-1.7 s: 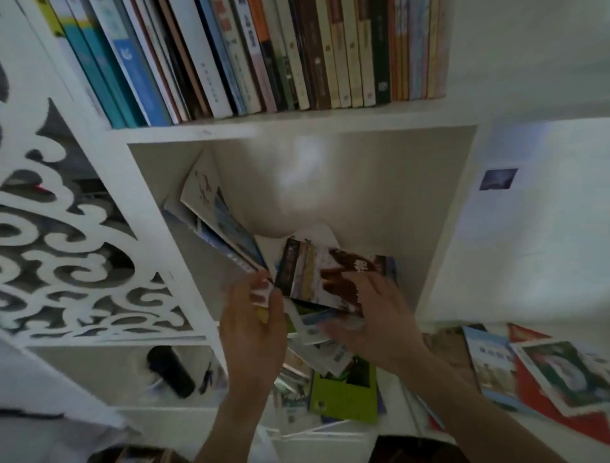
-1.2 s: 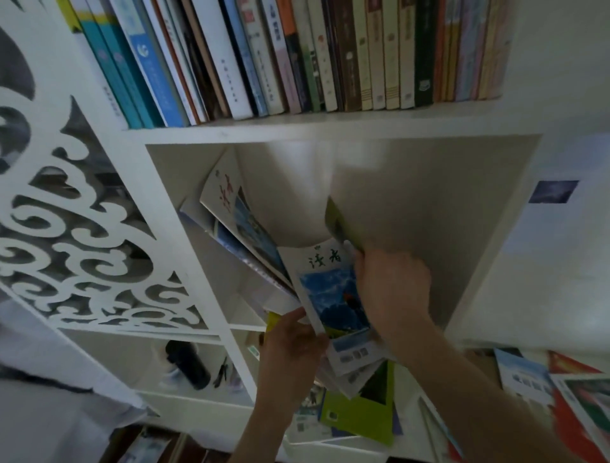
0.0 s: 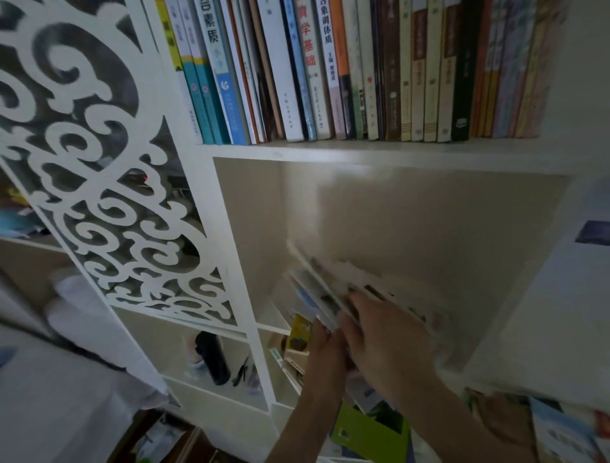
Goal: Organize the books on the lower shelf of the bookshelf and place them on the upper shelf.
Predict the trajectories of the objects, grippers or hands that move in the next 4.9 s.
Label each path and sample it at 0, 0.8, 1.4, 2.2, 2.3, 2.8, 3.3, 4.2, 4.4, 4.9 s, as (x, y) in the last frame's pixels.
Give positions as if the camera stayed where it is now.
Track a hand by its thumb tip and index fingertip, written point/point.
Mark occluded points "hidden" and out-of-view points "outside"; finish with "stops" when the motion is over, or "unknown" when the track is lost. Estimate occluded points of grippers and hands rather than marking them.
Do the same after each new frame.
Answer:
stack of magazines with camel cover: (334, 289) (365, 275) (361, 291) outside hidden outside outside outside outside outside
blue and white idiom story book: (313, 296) hidden hidden hidden hidden hidden hidden outside outside outside
left hand: (337, 322)/(345, 316) (361, 321)/(366, 324) (379, 298)/(338, 305) unknown
right hand: (338, 308)/(342, 291) (397, 311)/(402, 296) (365, 357)/(367, 314) outside unknown

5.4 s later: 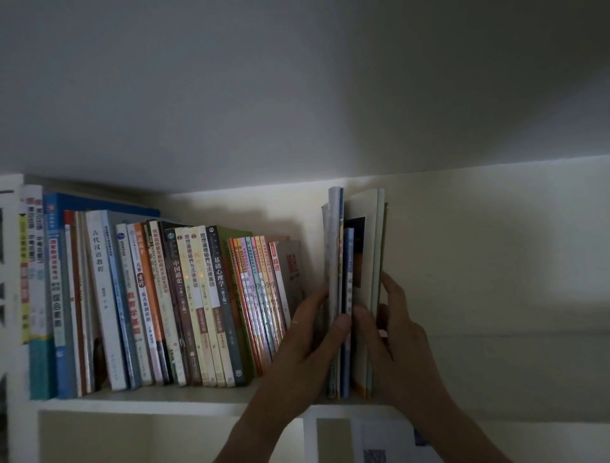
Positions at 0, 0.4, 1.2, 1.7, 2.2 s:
stack of magazines with camel cover: (355, 291) (356, 289) (355, 279) (359, 275) (346, 288)
blue and white idiom story book: (348, 305) (338, 308) (323, 304) (310, 302) (212, 347)
left hand: (344, 317)/(345, 290) (330, 323)/(322, 288) (321, 316)/(332, 303) (323, 316)/(318, 300) (207, 347)/(186, 328)
right hand: (361, 311)/(370, 270) (348, 319)/(387, 262) (339, 343)/(339, 296) (351, 311)/(342, 292) (319, 312)/(349, 292)

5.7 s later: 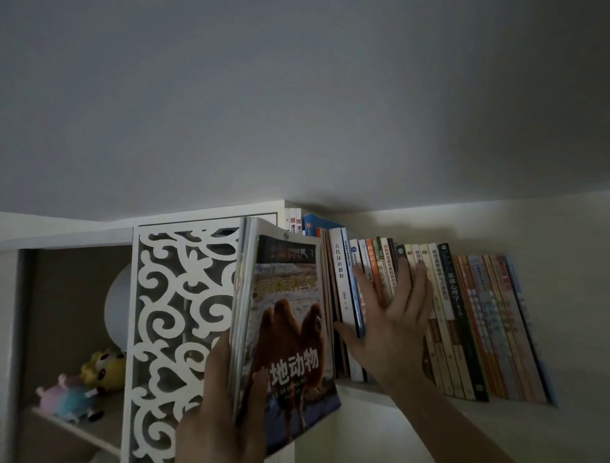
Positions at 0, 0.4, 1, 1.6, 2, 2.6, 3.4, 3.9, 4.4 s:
stack of magazines with camel cover: hidden hidden (318, 330) (341, 298) (346, 289) (344, 267) (336, 301) stops
row of white, brown and cream books: (400, 315) (400, 313) (426, 312) (438, 310) (438, 313) (429, 310) stops
right hand: (332, 319)/(366, 269) (334, 296)/(380, 256) (360, 301)/(371, 275) (369, 314)/(378, 284) (368, 316)/(376, 284) (360, 315)/(376, 276) (540, 358)/(542, 318) outside outside

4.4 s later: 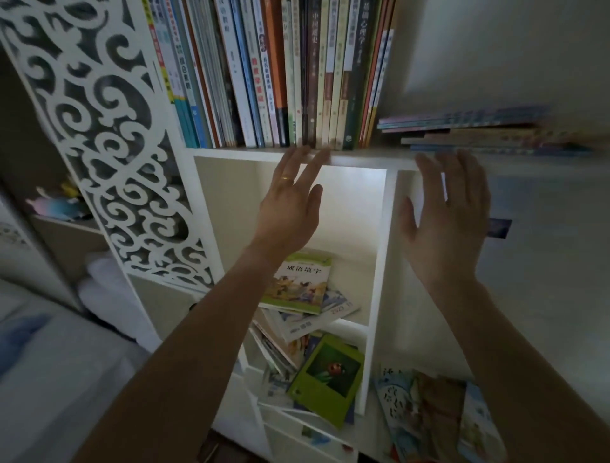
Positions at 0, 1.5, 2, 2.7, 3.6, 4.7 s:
white Reader magazines with child and dog cover: (316, 315) (287, 326) (304, 200) (307, 205) (275, 249) (177, 256)
green and yellow idiom puzzle book: (298, 282) (288, 273) (297, 231) (287, 240) (255, 263) (167, 198)
left hand: (315, 184)/(320, 147) (271, 280)/(266, 267) (282, 244)/(275, 214) (291, 253)/(285, 239) (260, 275)/(277, 273) (150, 270)/(143, 257)
right hand: (411, 193)/(429, 157) (303, 270)/(322, 274) (315, 247)/(322, 230) (317, 253)/(325, 236) (259, 298)/(289, 274) (213, 234)/(213, 232)

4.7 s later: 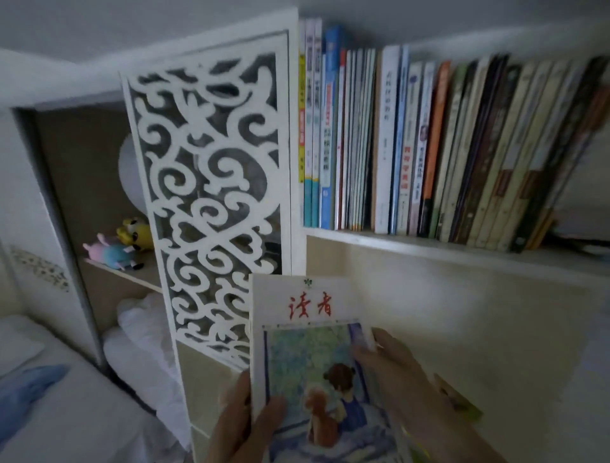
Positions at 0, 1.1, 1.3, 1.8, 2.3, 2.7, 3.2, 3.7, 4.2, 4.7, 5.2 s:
white Reader magazines with child and dog cover: (319, 377) (338, 167) (342, 167) (355, 151) (380, 119) (380, 137) (384, 121) (375, 120) (375, 151) stops
green and yellow idiom puzzle book: (456, 401) (456, 401) (456, 401) (456, 401) (456, 401) (456, 401) (456, 401) (456, 401) (456, 401) (420, 379) outside
row of white, brown and cream books: (462, 151) (470, 158) (473, 160) (477, 159) (483, 156) stops
left hand: (281, 390)/(272, 370) (306, 215)/(295, 181) (309, 212)/(297, 177) (322, 193)/(319, 155) (368, 142)/(361, 112) (388, 187)/(368, 162) (403, 185)/(370, 139) (393, 200)/(364, 151) (381, 336)/(372, 305) (405, 412)/(377, 411) unknown
right hand: (345, 340)/(343, 336) (378, 154)/(413, 91) (383, 162)/(415, 89) (386, 151)/(401, 145) (378, 158)/(397, 142) (391, 145)/(399, 137) (384, 131)/(413, 80) (373, 148)/(390, 100) (414, 348)/(418, 323) (417, 397)/(445, 400) (510, 402)/(511, 395)

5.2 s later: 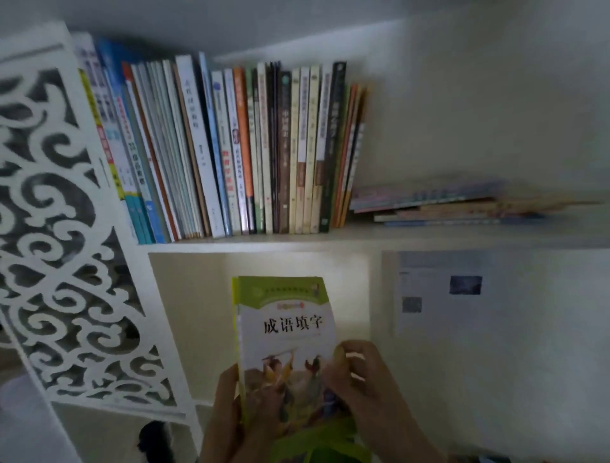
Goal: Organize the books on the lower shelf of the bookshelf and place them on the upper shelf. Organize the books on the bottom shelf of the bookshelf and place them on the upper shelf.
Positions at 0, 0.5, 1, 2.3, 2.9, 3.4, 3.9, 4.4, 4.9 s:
blue and white idiom story book: (457, 221) (457, 221) (457, 221) (381, 138) (373, 157) (374, 147) (388, 156) (388, 156) hidden
green and yellow idiom puzzle book: (291, 358) (555, 176) (474, 170) (372, 113) (341, 156) (337, 153) (346, 159) (346, 159) hidden
bunch of thin pastel books: (438, 200) (438, 200) (448, 203) (383, 125) (357, 152) (354, 148) (367, 158) (367, 158) hidden
row of white, brown and cream books: (267, 148) (267, 148) (267, 148) (267, 148) (267, 148) (257, 163) (260, 163) (260, 163) hidden
right hand: (330, 364)/(334, 357) (479, 236)/(484, 217) (523, 200)/(566, 203) (390, 154)/(407, 101) (347, 190)/(385, 152) (332, 202)/(382, 130) (364, 216)/(411, 177) (376, 264)/(405, 234) (342, 410)/(369, 373)

